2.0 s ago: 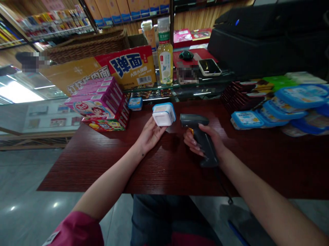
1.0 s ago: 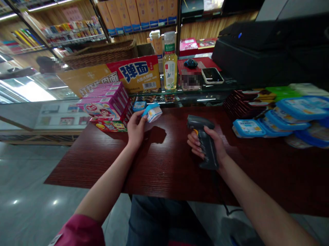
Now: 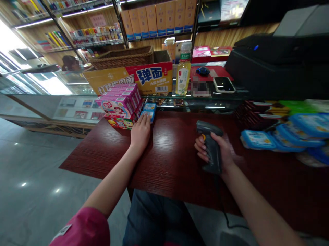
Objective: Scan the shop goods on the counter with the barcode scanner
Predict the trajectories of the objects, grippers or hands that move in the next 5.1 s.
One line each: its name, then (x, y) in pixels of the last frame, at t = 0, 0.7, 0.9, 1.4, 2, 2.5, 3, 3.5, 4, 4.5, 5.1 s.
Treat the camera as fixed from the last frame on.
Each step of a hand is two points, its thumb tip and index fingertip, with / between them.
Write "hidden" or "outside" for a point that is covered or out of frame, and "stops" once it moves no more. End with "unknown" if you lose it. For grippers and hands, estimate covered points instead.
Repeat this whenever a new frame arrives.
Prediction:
black handheld barcode scanner: (212, 144) (322, 196) (320, 198) (306, 192) (249, 172) (203, 149) (198, 153) (200, 151) (200, 151) (201, 151) (219, 153)
rectangular snack tub with light blue lid: (258, 140) (263, 140) (261, 142) (253, 145) (188, 135) (164, 128) (169, 130) (166, 128) (146, 134) (143, 128) (143, 127)
left hand: (148, 125)/(152, 116) (250, 146)/(251, 133) (247, 147)/(249, 137) (244, 153)/(245, 139) (183, 130)/(187, 124) (159, 124)/(166, 120) (164, 125)/(171, 125) (166, 129)/(166, 121) (148, 144)/(146, 131) (141, 136)/(148, 127) (166, 154)/(175, 142)
right hand: (210, 133)/(205, 143) outside/(319, 188) outside/(312, 185) (319, 179)/(300, 181) (250, 159)/(233, 164) (200, 137)/(191, 148) (193, 142)/(187, 152) (195, 140)/(189, 150) (196, 140)/(191, 150) (196, 139)/(191, 150) (215, 142)/(210, 152)

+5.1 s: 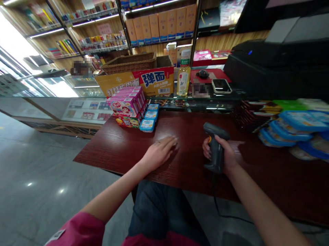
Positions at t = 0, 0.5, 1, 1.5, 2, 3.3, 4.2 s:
black handheld barcode scanner: (216, 146) (321, 180) (323, 178) (232, 151) (198, 139) (202, 138) (204, 137)
rectangular snack tub with light blue lid: (303, 123) (303, 123) (301, 121) (190, 129) (175, 119) (154, 104) (152, 104)
left hand: (169, 148)/(177, 138) (273, 139)/(264, 118) (300, 134)/(292, 119) (186, 127)/(189, 125) (170, 117)/(172, 112) (157, 106)/(153, 101) (149, 110)/(153, 100)
right hand: (212, 136)/(208, 145) (324, 166)/(303, 171) outside/(308, 170) (232, 140)/(223, 150) (196, 129)/(190, 140) (199, 127)/(194, 136) (203, 126)/(198, 134)

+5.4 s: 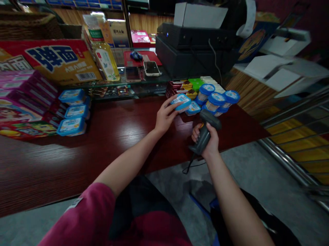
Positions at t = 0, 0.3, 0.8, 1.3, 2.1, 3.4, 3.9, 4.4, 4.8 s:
black handheld barcode scanner: (205, 131) (177, 130) (132, 128) (134, 128) (135, 128) (205, 130) (178, 129) (134, 135) (132, 136)
rectangular snack tub with light blue lid: (180, 103) (138, 112) (109, 114) (99, 110) (68, 109) stops
rectangular snack tub with light blue lid: (193, 109) (193, 109) (193, 109) (193, 109) (193, 109) (191, 109) (132, 116) (105, 125) (103, 124)
left hand: (181, 110)/(182, 104) (131, 112)/(134, 109) (95, 110)/(101, 107) (89, 112)/(90, 107) (77, 115)/(72, 107) (189, 114)/(194, 109) (127, 119)/(130, 113) (99, 126)/(104, 119) (99, 126)/(103, 119)
right hand: (206, 123)/(200, 129) (174, 122)/(171, 130) (126, 119)/(126, 132) (129, 118)/(129, 130) (130, 118)/(130, 129) (207, 120)/(199, 126) (177, 119)/(173, 128) (130, 127)/(131, 138) (128, 128)/(127, 139)

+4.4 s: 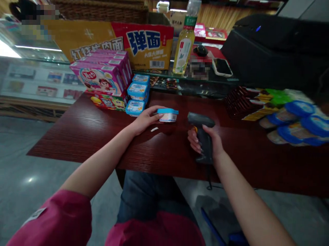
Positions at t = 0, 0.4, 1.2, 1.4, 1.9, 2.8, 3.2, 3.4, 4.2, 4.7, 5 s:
black handheld barcode scanner: (204, 136) (201, 137) (204, 139) (205, 139) (251, 149) outside outside outside (232, 150) (226, 148) (227, 151)
rectangular snack tub with light blue lid: (168, 115) (167, 114) (133, 104) stops
round snack cup with blue lid: (312, 128) (312, 128) (312, 128) (312, 128) (312, 128) (315, 127) (310, 136) (302, 125) (196, 115) (196, 114) (191, 117)
left hand: (164, 115)/(166, 109) (164, 115)/(166, 109) (140, 110)/(136, 101) (136, 112)/(135, 99) (162, 124)/(163, 109) (306, 142)/(315, 125) (306, 148)/(309, 133) (314, 134)/(294, 111) (204, 113)/(196, 106) (202, 113)/(194, 105) (197, 122)/(188, 108)
right hand: (202, 126)/(196, 137) (199, 127)/(193, 137) (201, 127)/(194, 137) (202, 127)/(196, 137) (254, 139)/(239, 142) outside/(321, 165) outside/(323, 167) outside/(321, 165) (233, 140)/(221, 145) (224, 138)/(213, 144) (226, 141)/(215, 145)

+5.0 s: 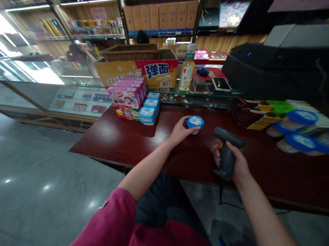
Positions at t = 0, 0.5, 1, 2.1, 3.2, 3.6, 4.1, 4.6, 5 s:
black handheld barcode scanner: (227, 152) (227, 157) (224, 156) (322, 182) (328, 186) (214, 143) (196, 140) (199, 141) (196, 143)
round snack cup with blue lid: (195, 124) (135, 136) (115, 119) hidden hidden (118, 120) stops
round snack cup with blue lid: (297, 143) (297, 143) (297, 143) (297, 143) (265, 142) (177, 120) (173, 119) (172, 122) (108, 113)
left hand: (200, 128)/(192, 117) (138, 142)/(136, 127) (116, 122)/(113, 114) (218, 152)/(222, 143) (269, 148)/(262, 133) (182, 120)/(180, 116) (176, 117)/(173, 114) (175, 128)/(170, 113) (118, 117)/(106, 106)
right hand: (224, 143)/(217, 148) (222, 146)/(218, 149) (221, 144)/(216, 150) outside/(309, 170) outside/(314, 173) (214, 132)/(206, 141) (192, 130)/(189, 139) (196, 131)/(191, 139) (193, 132)/(190, 140)

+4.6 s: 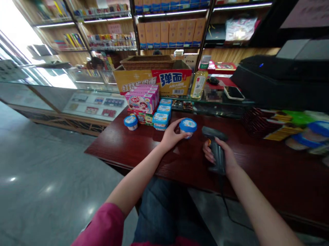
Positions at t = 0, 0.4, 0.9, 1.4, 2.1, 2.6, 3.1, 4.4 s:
black handheld barcode scanner: (217, 148) (214, 150) (214, 148) (215, 148) outside outside outside (217, 147)
round snack cup with blue lid: (188, 128) (126, 117) (126, 115) (127, 115) hidden hidden hidden (129, 116)
round snack cup with blue lid: (318, 132) (318, 132) (318, 132) (318, 132) (318, 132) outside outside (189, 125)
left hand: (191, 134)/(185, 119) (136, 121)/(125, 110) (132, 117)/(122, 109) (133, 118)/(123, 109) (254, 159)/(266, 148) outside outside/(328, 103) (188, 119)/(189, 120)
right hand: (213, 138)/(207, 146) (210, 138)/(206, 147) (209, 138)/(206, 147) (211, 138)/(206, 145) outside/(308, 172) outside outside (213, 138)/(209, 145)

